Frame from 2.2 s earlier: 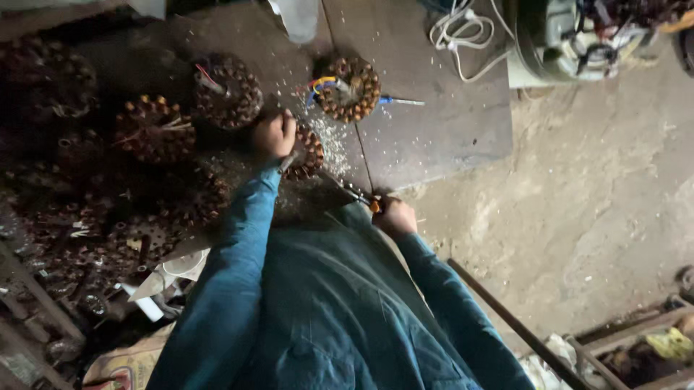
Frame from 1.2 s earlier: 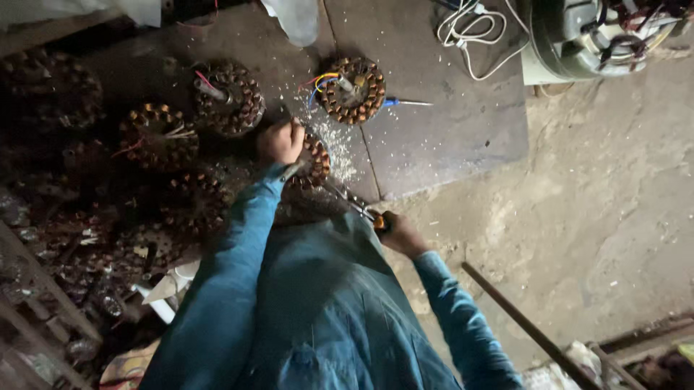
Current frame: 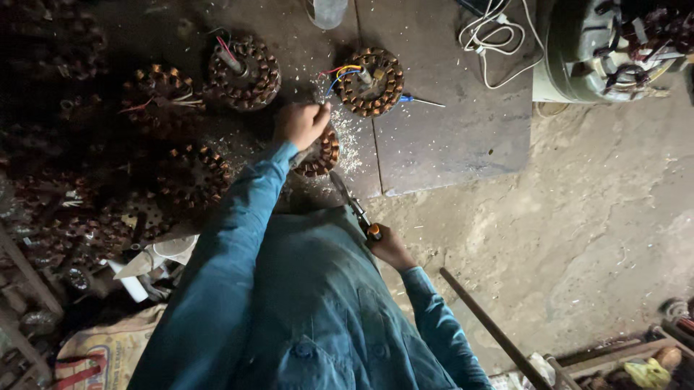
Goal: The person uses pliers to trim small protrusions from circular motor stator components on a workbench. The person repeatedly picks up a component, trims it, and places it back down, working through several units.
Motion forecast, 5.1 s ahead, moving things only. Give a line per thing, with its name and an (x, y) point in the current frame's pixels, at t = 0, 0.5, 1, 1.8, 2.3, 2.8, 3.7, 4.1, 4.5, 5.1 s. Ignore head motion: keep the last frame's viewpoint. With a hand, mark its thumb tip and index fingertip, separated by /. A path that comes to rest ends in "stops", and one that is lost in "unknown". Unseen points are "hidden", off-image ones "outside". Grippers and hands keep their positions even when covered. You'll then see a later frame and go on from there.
left hand: (332, 106)/(319, 120) (330, 106)/(320, 119) (329, 106)/(319, 119) (325, 105)/(316, 114) (323, 106)/(315, 117) (318, 101)/(311, 116) (313, 103)/(306, 116) (314, 105)/(306, 117) (311, 104)/(302, 116) (305, 100)/(299, 117)
right hand: (369, 239)/(369, 234) (367, 242)/(366, 235) (371, 227)/(377, 215) (360, 225)/(364, 217) (358, 222)/(364, 210) (360, 250)/(360, 236) (362, 249)/(362, 242) (356, 247)/(357, 239) (363, 230)/(368, 223) (356, 226)/(362, 217)

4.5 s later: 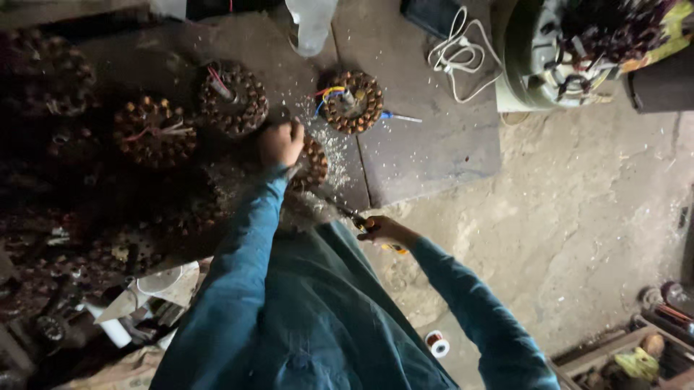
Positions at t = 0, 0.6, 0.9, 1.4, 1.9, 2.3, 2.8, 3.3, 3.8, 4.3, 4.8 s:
orange and black handled cutting pliers: (356, 218) (348, 224) (345, 214) (348, 216) (348, 230) (359, 242) (357, 236) (358, 226) (348, 220) (346, 217) (349, 233)
left hand: (302, 123)/(294, 135) (296, 120)/(290, 136) (293, 108)/(291, 127) (298, 112)/(293, 124) (300, 119)/(294, 134) (333, 138)/(323, 141) (311, 127)/(303, 136) (307, 128)/(300, 137) stops
right hand: (361, 240)/(365, 233) (355, 237)/(359, 228) (347, 230)/(355, 218) (357, 227)/(356, 215) (353, 245)/(362, 228) (363, 258)/(368, 239) (360, 258)/(360, 244) (365, 250)/(362, 241) (361, 240)/(354, 225) (356, 231)/(357, 220) (351, 254)/(354, 239)

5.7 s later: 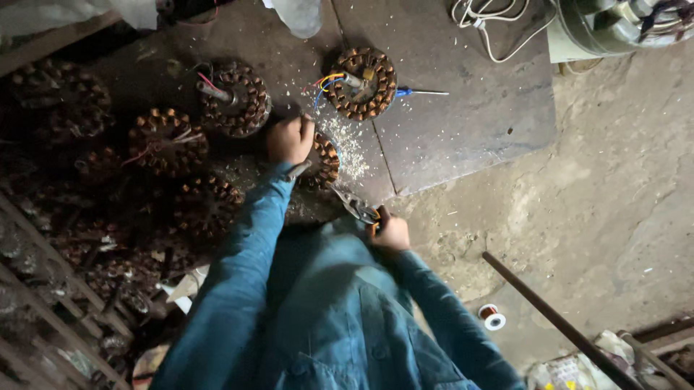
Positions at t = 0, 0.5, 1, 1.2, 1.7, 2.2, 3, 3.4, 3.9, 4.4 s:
orange and black handled cutting pliers: (364, 213) (374, 227) (371, 227) (369, 225) (374, 209) (368, 209) (371, 219) (371, 209) (363, 203) (376, 217)
left hand: (310, 115)/(305, 126) (310, 111)/(307, 115) (341, 117)/(327, 128) (337, 118)/(325, 130) (333, 125)/(321, 136) (329, 112)/(317, 125) (322, 114)/(314, 126) (326, 121)/(317, 133) (321, 106)/(314, 117) (311, 105)/(307, 102)
right hand: (368, 224)/(373, 211) (380, 247)/(377, 225) (375, 253)/(376, 243) (376, 253)/(376, 246) (378, 235)/(381, 224) (375, 224)/(378, 210) (380, 240)/(380, 224) (374, 232)/(378, 220) (370, 220)/(374, 205) (382, 232)/(384, 210)

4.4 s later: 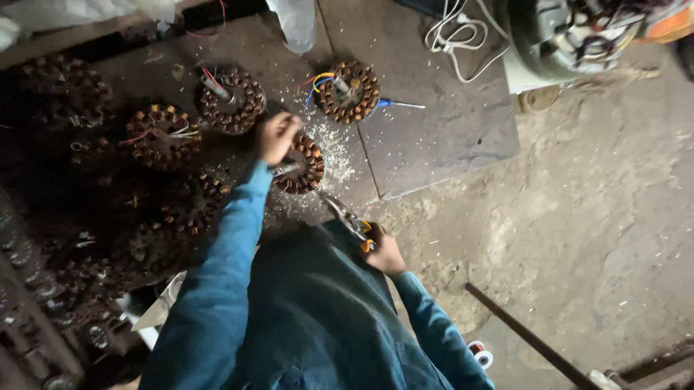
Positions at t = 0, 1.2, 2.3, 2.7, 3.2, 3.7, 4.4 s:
orange and black handled cutting pliers: (357, 230) (352, 225) (341, 239) (343, 227) (347, 206) (346, 202) (347, 212)
round copper-wound stator with metal shaft: (296, 164) (268, 190) (282, 171) (285, 166) (277, 158) (283, 143) (284, 156)
left hand: (298, 119)/(295, 118) (376, 268)/(359, 240) (292, 158)/(295, 143) (290, 156)/(293, 140) (280, 153)/(287, 134) (284, 146)/(289, 132) (286, 150)/(291, 132)
right hand: (363, 245)/(365, 223) (350, 264)/(366, 238) (346, 271)/(355, 265) (347, 263)/(359, 261) (359, 233)/(371, 225) (352, 228)/(362, 219) (359, 234)/(363, 216)

